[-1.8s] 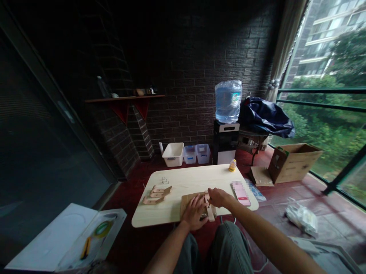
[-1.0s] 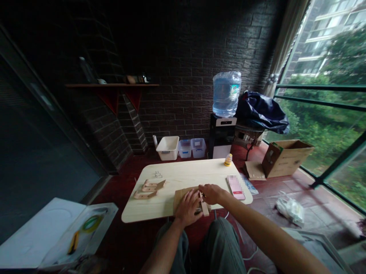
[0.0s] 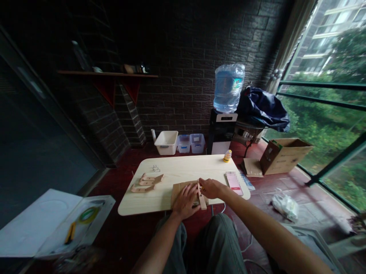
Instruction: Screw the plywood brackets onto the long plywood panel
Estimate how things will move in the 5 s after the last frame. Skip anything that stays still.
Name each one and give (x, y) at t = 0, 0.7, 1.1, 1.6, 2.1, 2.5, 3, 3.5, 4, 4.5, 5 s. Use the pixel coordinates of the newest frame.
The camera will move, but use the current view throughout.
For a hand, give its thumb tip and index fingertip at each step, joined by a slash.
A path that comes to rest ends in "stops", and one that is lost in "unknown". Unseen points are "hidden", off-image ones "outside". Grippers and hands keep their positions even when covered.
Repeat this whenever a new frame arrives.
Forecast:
left hand: (198, 206)/(201, 190) (198, 206)/(200, 189) (194, 201)/(200, 189) (199, 193)/(198, 190) stops

